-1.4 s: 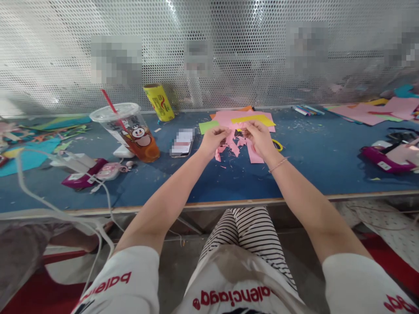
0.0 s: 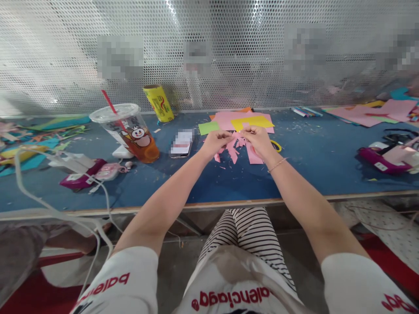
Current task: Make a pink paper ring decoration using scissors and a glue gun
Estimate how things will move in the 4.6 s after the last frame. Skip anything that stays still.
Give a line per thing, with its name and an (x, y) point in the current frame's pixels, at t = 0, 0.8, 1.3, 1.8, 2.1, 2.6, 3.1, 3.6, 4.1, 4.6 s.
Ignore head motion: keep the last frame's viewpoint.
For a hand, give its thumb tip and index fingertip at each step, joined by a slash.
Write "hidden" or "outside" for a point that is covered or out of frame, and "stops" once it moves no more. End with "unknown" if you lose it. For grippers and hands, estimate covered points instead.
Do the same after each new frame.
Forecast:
pink paper cutout strip: (236, 136) (236, 137) (234, 135) (216, 136) (213, 129) (211, 125) (208, 125) (218, 133) (228, 135) (231, 137)
small pink paper piece: hidden hidden hidden (219, 151) (217, 151) (229, 144) (236, 136) (238, 136) stops
left hand: (236, 139)/(233, 140) (236, 139)/(234, 140) (234, 137)/(232, 137) (219, 131)/(216, 133) (212, 127)/(212, 127) (210, 127)/(210, 126) (209, 125)/(207, 126) (222, 131)/(221, 132) (232, 135)/(230, 137) (234, 138)/(232, 140)
right hand: (240, 133)/(240, 134) (239, 134)/(240, 135) (241, 130)/(241, 135) (230, 153)/(228, 148) (217, 160)/(220, 155) (233, 147)/(235, 146) (241, 134)/(243, 131) (242, 132)/(243, 133) (239, 134)/(238, 132) (239, 134)/(239, 142)

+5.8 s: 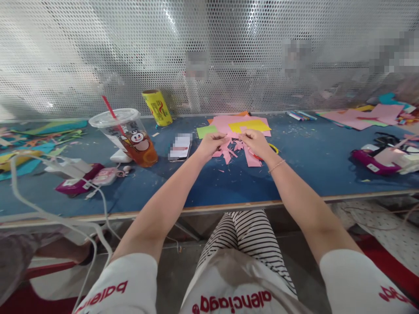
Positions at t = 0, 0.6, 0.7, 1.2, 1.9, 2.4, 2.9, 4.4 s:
pink paper cutout strip: (230, 138) (229, 138) (229, 138) (228, 137) (220, 126) (216, 131) (214, 128) (227, 137)
left hand: (232, 140)/(230, 140) (231, 141)/(229, 140) (231, 140)/(229, 141) (231, 138)/(228, 139) (221, 128)/(218, 129) (220, 129)/(218, 130) (216, 126)/(214, 124) (231, 133)/(228, 134)
right hand: (240, 136)/(243, 142) (239, 135)/(241, 142) (239, 134)/(241, 141) (241, 132)/(243, 138) (231, 148)/(237, 152) (230, 151)/(236, 155) (230, 150)/(235, 153) (226, 149)/(235, 154)

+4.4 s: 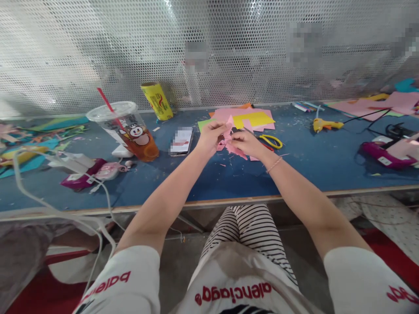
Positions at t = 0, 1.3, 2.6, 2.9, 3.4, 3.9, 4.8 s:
left hand: (232, 126)/(228, 126) (233, 130)/(230, 125) (234, 131)/(230, 127) (232, 129)/(229, 125) (232, 127)/(229, 133) (235, 131)/(234, 134) (237, 131)/(233, 135)
right hand: (227, 142)/(237, 148) (229, 137)/(236, 145) (230, 138)/(233, 144) (229, 137)/(236, 143) (229, 139)/(230, 141) (237, 127)/(238, 129) (236, 128)/(238, 130)

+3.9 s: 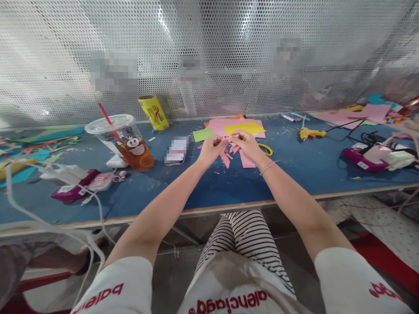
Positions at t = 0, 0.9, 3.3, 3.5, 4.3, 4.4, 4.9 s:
pink paper cutout strip: (226, 140) (226, 142) (228, 146) (234, 146) (235, 147) stops
yellow hot glue gun: (310, 133) (310, 133) (266, 115) (256, 124) stops
left hand: (228, 141)/(227, 144) (229, 141)/(226, 145) (230, 146)/(230, 145) (235, 148)/(231, 145) (236, 147)/(233, 147) (238, 149)/(236, 149) (240, 150)/(238, 151)
right hand: (229, 138)/(231, 139) (229, 138)/(230, 140) (247, 136)/(258, 131) (240, 146)/(248, 141) stops

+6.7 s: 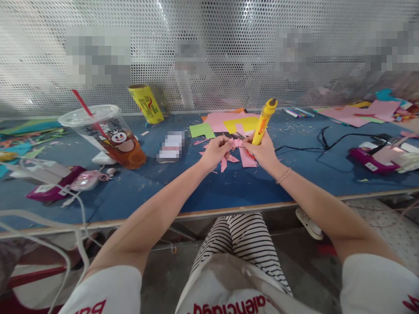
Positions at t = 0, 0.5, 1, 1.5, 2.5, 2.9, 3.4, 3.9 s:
pink paper cutout strip: (236, 144) (236, 144) (236, 143) (217, 140) (218, 141) (218, 141) (218, 142) (213, 139)
yellow hot glue gun: (264, 122) (265, 121) (262, 122) (253, 126) (255, 128) (256, 127) (256, 128) (278, 132)
left hand: (235, 143)/(231, 147) (235, 145)/(233, 147) (236, 141)/(232, 145) (220, 136)/(217, 140) (221, 139)/(219, 144) (222, 140)/(220, 144) (222, 140)/(219, 144) (217, 136)/(215, 140)
right hand: (241, 144)/(253, 137) (244, 143)/(255, 137) (243, 143)/(252, 136) (248, 140)/(253, 135) (254, 140)/(262, 132) (256, 140)/(262, 131) (257, 138)/(263, 132) (272, 137)/(284, 131)

